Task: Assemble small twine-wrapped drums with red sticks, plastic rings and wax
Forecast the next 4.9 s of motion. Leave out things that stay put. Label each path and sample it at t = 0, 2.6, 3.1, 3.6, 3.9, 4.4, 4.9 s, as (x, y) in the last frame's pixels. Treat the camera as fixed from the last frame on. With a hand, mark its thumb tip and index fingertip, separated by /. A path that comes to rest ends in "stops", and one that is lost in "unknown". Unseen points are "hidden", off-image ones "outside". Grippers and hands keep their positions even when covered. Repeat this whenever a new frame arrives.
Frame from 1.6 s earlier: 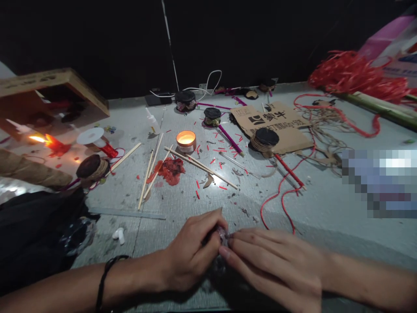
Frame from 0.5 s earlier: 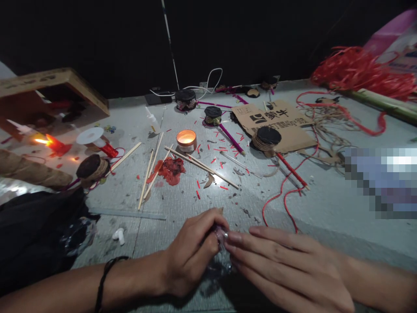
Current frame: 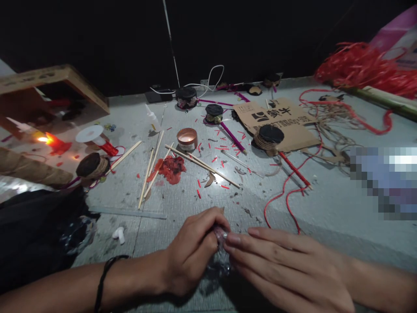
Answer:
clear plastic ring: (221, 250) (221, 247) (222, 247) (221, 245) (221, 245) (220, 245) (237, 257)
left hand: (220, 230)/(229, 241) (220, 223)/(230, 236) (221, 225)/(230, 238) (221, 225)/(230, 238) (221, 224)/(230, 237) (221, 223)/(230, 237) (232, 242)/(260, 227)
right hand: (266, 280)/(231, 263) (268, 291)/(266, 294) (267, 294)/(277, 301) (266, 280)/(266, 292) (264, 276)/(248, 279) (263, 291)/(254, 290) unknown

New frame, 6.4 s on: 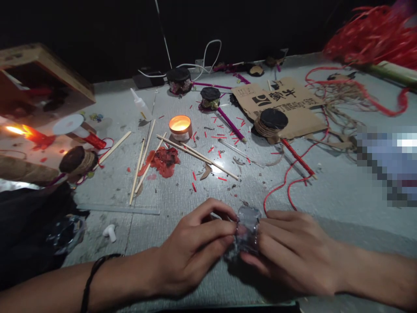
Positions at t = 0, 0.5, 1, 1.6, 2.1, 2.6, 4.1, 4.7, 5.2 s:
clear plastic ring: (248, 230) (247, 233) (247, 232) (247, 234) (247, 236) (246, 237) (245, 216) (244, 216) (239, 218)
left hand: (230, 241)/(247, 240) (230, 243)/(240, 251) (233, 244)/(240, 254) (232, 244)/(237, 258) (234, 247)/(237, 263) (232, 248)/(236, 264) (230, 241)/(248, 240) (230, 240)/(249, 241) (222, 223)/(221, 211)
right hand: (247, 247)/(264, 262) (255, 250)/(257, 261) (247, 254)/(254, 260) (247, 260)/(254, 260) (255, 257)/(251, 263) (254, 256)/(250, 261) (249, 237)/(252, 237) (249, 237)/(252, 236) (252, 233)/(234, 225)

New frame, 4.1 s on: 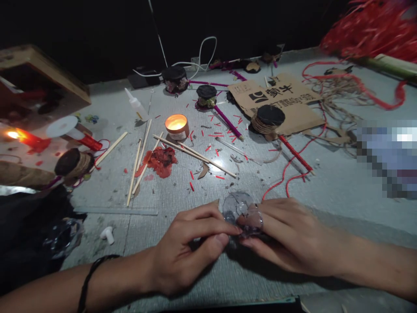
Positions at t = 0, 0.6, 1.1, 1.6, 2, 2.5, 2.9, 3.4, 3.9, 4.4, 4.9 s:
clear plastic ring: (242, 215) (241, 214) (236, 217) (238, 223) (239, 224) (227, 263) (228, 271) (230, 272) (231, 273) (231, 274) (246, 225)
left hand: (227, 241)/(245, 239) (227, 239)/(246, 239) (219, 222)/(218, 210) (218, 220)/(218, 210) (217, 221)/(217, 209) (226, 237)/(238, 236) (229, 249)/(250, 242) (229, 249)/(255, 237) (231, 249)/(255, 241) (229, 248)/(250, 241) (246, 276)/(245, 208)
right hand: (246, 236)/(250, 235) (246, 236)/(250, 234) (249, 232)/(230, 224) (250, 235)/(227, 224) (249, 239)/(230, 229) (245, 248)/(242, 242) (250, 253)/(246, 256) (250, 255)/(246, 256) (248, 255)/(245, 255) (248, 254)/(245, 255) (263, 218)/(254, 218)

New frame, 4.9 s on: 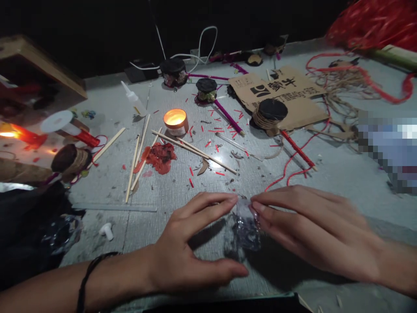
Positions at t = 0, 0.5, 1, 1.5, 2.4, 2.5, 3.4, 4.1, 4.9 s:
clear plastic ring: (246, 222) (237, 221) (237, 212) (239, 217) (241, 222) stops
left hand: (246, 273)/(246, 205) (234, 242)/(245, 203) (226, 226)/(244, 203) (226, 231)/(245, 214) (229, 239)/(256, 223) stops
right hand: (264, 214)/(255, 214) (250, 207)/(244, 208) (247, 206)/(241, 199) (248, 214)/(232, 196) (253, 219)/(228, 206) (253, 220)/(227, 206) (250, 221)/(227, 206) stops

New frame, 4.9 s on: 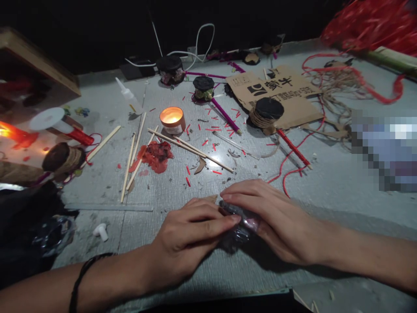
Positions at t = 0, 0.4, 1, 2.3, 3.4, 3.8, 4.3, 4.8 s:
clear plastic ring: (238, 221) (237, 222) (238, 218) (226, 213) (232, 216) (232, 216) (236, 221) (241, 224)
left hand: (225, 240)/(250, 224) (226, 239)/(250, 224) (227, 238)/(251, 223) (225, 229)/(224, 230) (224, 230)/(228, 230) (225, 230)/(229, 228) (227, 235)/(234, 234) (232, 242)/(237, 245)
right hand: (245, 222)/(223, 205) (245, 223)/(223, 206) (243, 225)/(224, 200) (261, 204)/(259, 198) (261, 216)/(256, 197) (259, 213)/(254, 197) (239, 227)/(222, 206) (241, 229)/(223, 216)

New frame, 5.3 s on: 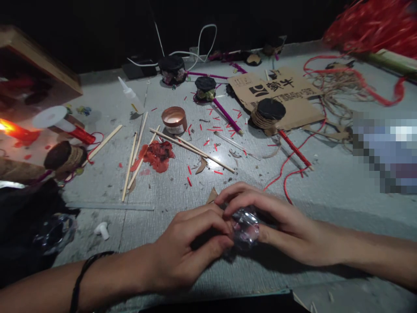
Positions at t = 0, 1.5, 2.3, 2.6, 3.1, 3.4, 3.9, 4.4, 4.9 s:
clear plastic ring: (244, 229) (249, 241) (250, 256) (252, 265) (244, 244) (237, 233) (236, 233) (230, 251) (233, 256)
left hand: (231, 243)/(234, 246) (224, 241)/(228, 237) (224, 238)/(226, 241) (222, 246)/(224, 252) (219, 234)/(225, 241) (214, 224)/(222, 225) (213, 222)/(211, 239) (207, 232)/(202, 251) (214, 231)/(205, 252)
right hand: (246, 235)/(226, 220) (236, 242)/(228, 240) (247, 245)/(229, 247) (252, 255)/(226, 253) (241, 254)/(237, 250) (240, 247)/(232, 239) (240, 265)/(229, 231) (245, 279)/(235, 251) (248, 280)/(234, 256)

